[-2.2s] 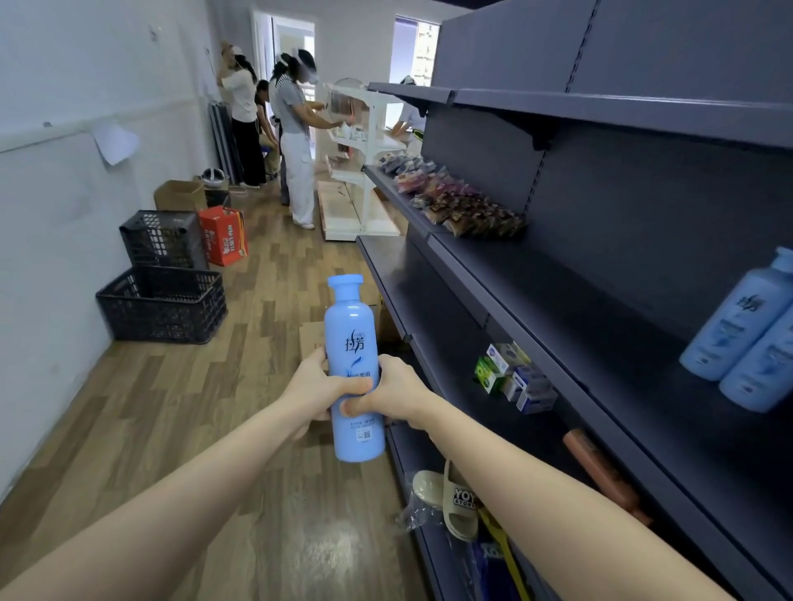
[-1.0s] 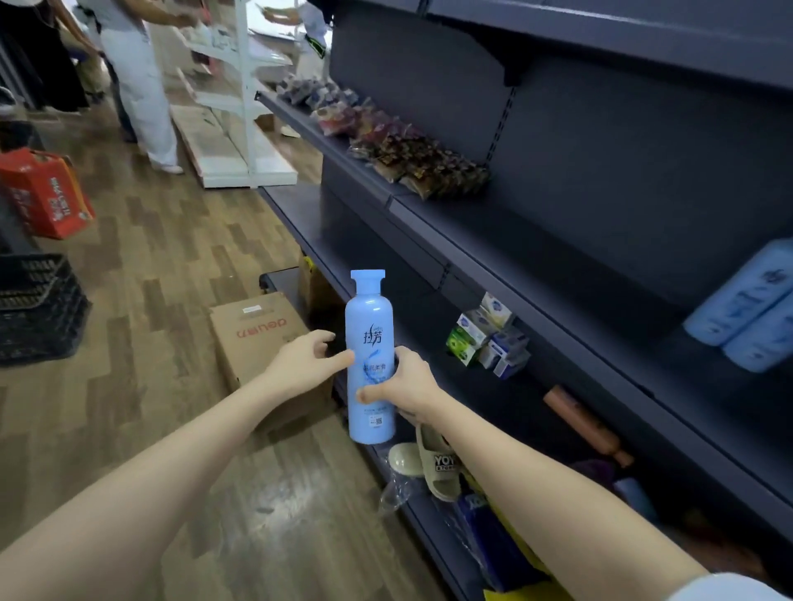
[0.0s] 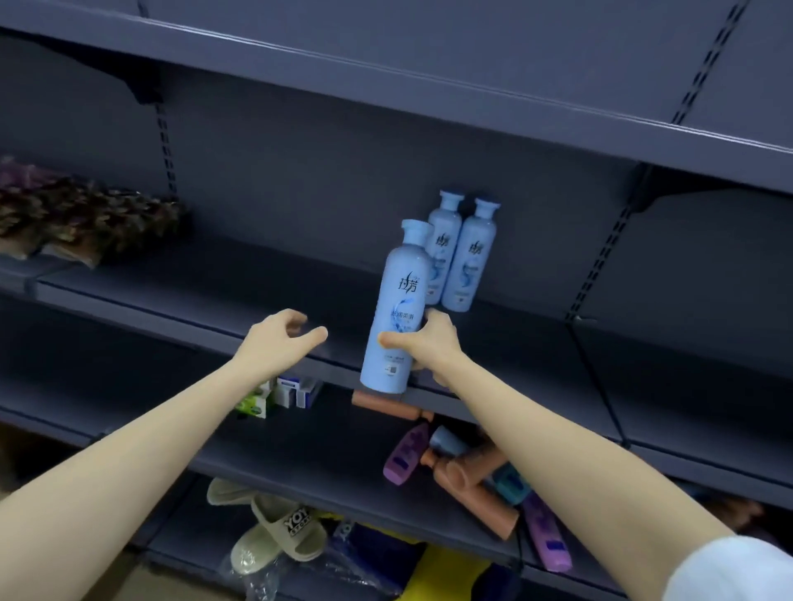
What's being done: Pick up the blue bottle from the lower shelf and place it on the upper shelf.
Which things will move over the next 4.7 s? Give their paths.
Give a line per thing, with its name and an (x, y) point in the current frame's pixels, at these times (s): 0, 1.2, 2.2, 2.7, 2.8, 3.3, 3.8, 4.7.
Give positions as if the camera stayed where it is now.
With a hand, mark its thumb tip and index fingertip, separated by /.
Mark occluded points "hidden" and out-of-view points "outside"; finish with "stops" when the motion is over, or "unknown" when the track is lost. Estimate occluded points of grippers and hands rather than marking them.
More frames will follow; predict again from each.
light blue shampoo bottle: (398, 310) (430, 276) (431, 268) (433, 267) (434, 267) (437, 268) (435, 268) (441, 272)
left hand: (323, 326)/(307, 314) (452, 293)/(432, 270) (441, 284)/(425, 263) (436, 303)/(419, 278) (436, 304)/(420, 278) (438, 304)/(424, 276) (436, 305)/(423, 277) (423, 317)/(410, 306)
right hand: (379, 342)/(397, 322) (429, 306)/(440, 293) (463, 328)/(478, 320) (456, 329)/(471, 321) (457, 328)/(472, 321) (458, 329)/(472, 323) (458, 328)/(473, 323) (463, 336)/(479, 331)

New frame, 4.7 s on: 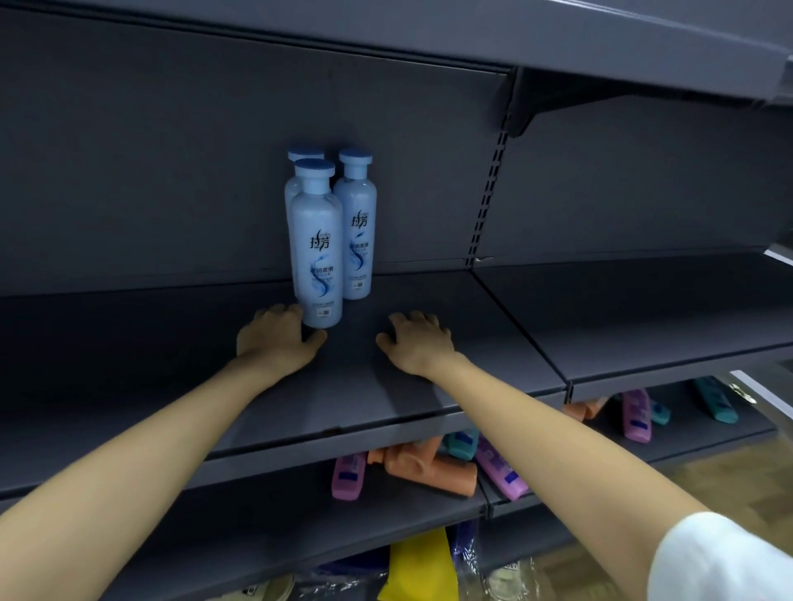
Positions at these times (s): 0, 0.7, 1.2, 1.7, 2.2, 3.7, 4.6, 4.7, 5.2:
left hand: (324, 326)/(302, 314) (503, 361)/(474, 337) (686, 437)/(647, 400) outside/(774, 475) outside outside outside outside outside
right hand: (379, 333)/(393, 316) (532, 364)/(538, 351) (712, 445)/(712, 434) outside outside outside outside outside outside

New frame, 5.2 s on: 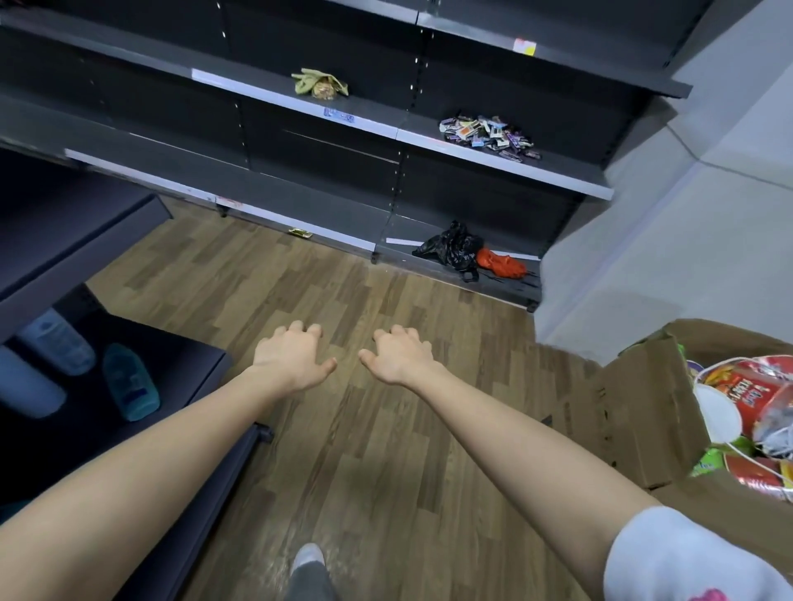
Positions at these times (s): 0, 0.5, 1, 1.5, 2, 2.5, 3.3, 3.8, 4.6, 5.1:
left hand: (338, 354)/(317, 330) (297, 296)/(278, 278) (267, 285)/(243, 270) (229, 284)/(194, 275) (183, 349)/(135, 356) (185, 401)/(138, 419) (195, 448)/(159, 462) (156, 445)/(124, 450) (91, 411)/(50, 415) (34, 402)/outside
right hand: (360, 349)/(378, 340) (318, 291)/(337, 286) (271, 269)/(287, 262) (230, 271)/(240, 263) (180, 334)/(171, 319) (188, 384)/(179, 369) (196, 430)/(186, 418) (171, 423)/(152, 403) (97, 385)/(87, 365) (47, 393)/(40, 373)

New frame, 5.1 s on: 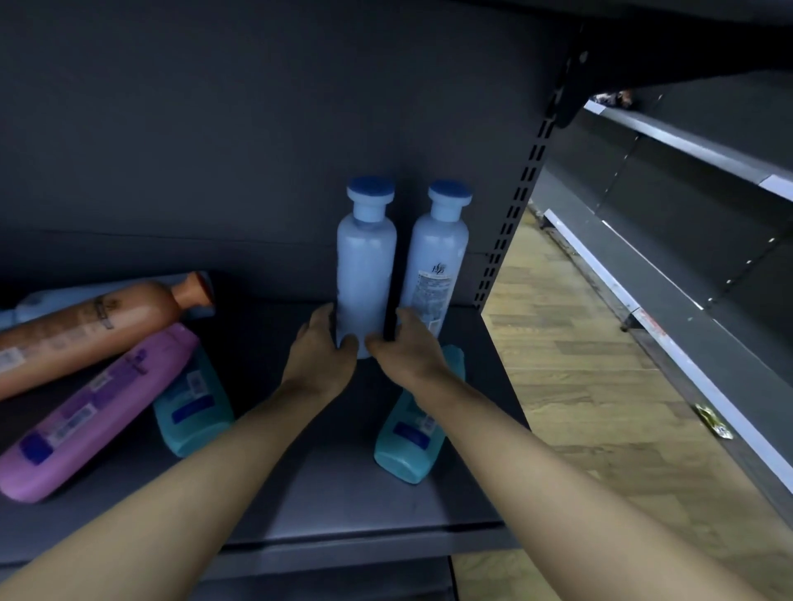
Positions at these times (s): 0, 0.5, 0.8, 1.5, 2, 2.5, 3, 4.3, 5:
light blue shampoo bottle: (365, 270) (354, 265) (348, 268) (212, 333) (140, 397) hidden hidden hidden hidden
left hand: (351, 332)/(337, 298) (338, 344)/(339, 314) (315, 363)/(304, 316) (305, 443)/(302, 373) (289, 528)/(308, 428) (299, 598)/(286, 456) outside/(121, 558) unknown
right hand: (366, 334)/(384, 312) (329, 309)/(376, 293) (334, 303)/(378, 298) (314, 385)/(308, 377) (286, 459)/(283, 422) (276, 532)/(255, 471) outside/(122, 527) unknown

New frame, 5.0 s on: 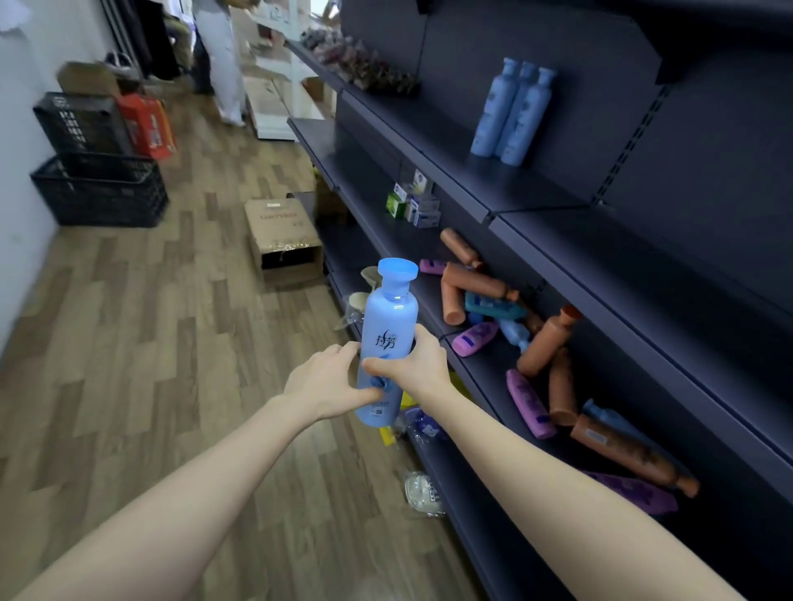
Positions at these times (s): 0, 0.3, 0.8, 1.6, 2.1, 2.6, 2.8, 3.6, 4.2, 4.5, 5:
light blue shampoo bottle: (387, 343) (349, 315) (311, 289) (316, 221) (328, 200) (327, 191) (320, 187) (303, 158) (346, 150) (374, 137) (421, 107)
left hand: (383, 388)/(367, 352) (354, 359)/(342, 330) (323, 328)/(314, 300) (330, 249)/(318, 233) (341, 224)/(329, 211) (343, 211)/(330, 202) (334, 208)/(329, 195) (300, 177)/(291, 169) (315, 171)/(310, 164) (350, 159)/(348, 149) (418, 129)/(418, 106)
right hand: (366, 365)/(388, 340) (325, 337)/(349, 313) (287, 310)/(311, 287) (300, 235)/(317, 218) (313, 211)/(327, 199) (315, 202)/(327, 191) (308, 198)/(320, 189) (291, 165)/(305, 158) (333, 153)/(348, 151) (361, 137)/(377, 139) (405, 106)/(423, 107)

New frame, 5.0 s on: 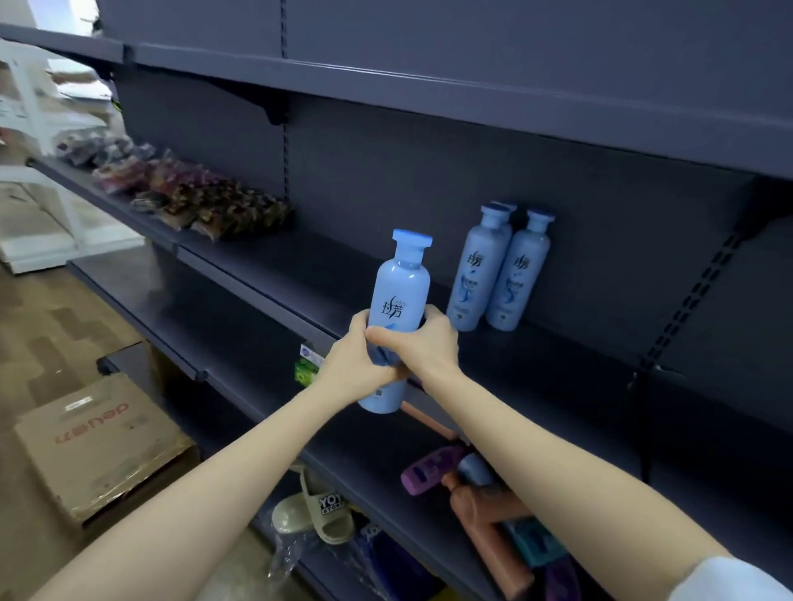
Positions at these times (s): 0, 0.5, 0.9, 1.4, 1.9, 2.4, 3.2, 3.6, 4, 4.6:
light blue shampoo bottle: (394, 322) (447, 296) (467, 293) (480, 293) (492, 296) (505, 301) (509, 287) (512, 288) stops
left hand: (407, 366)/(381, 314) (464, 339)/(439, 296) (482, 333)/(460, 294) (489, 335)/(472, 290) (489, 332)/(481, 294) (502, 338)/(494, 295) (445, 316)/(440, 291) (449, 322)/(445, 298) (439, 322)/(436, 300) (435, 325)/(433, 306)
right hand: (369, 333)/(395, 318) (422, 302)/(448, 292) (442, 298)/(465, 289) (454, 296)/(478, 289) (464, 298)/(495, 291) (475, 307)/(506, 301) (488, 298)/(511, 286) (482, 320)/(510, 303) (487, 321)/(511, 307) (483, 322)/(511, 313)

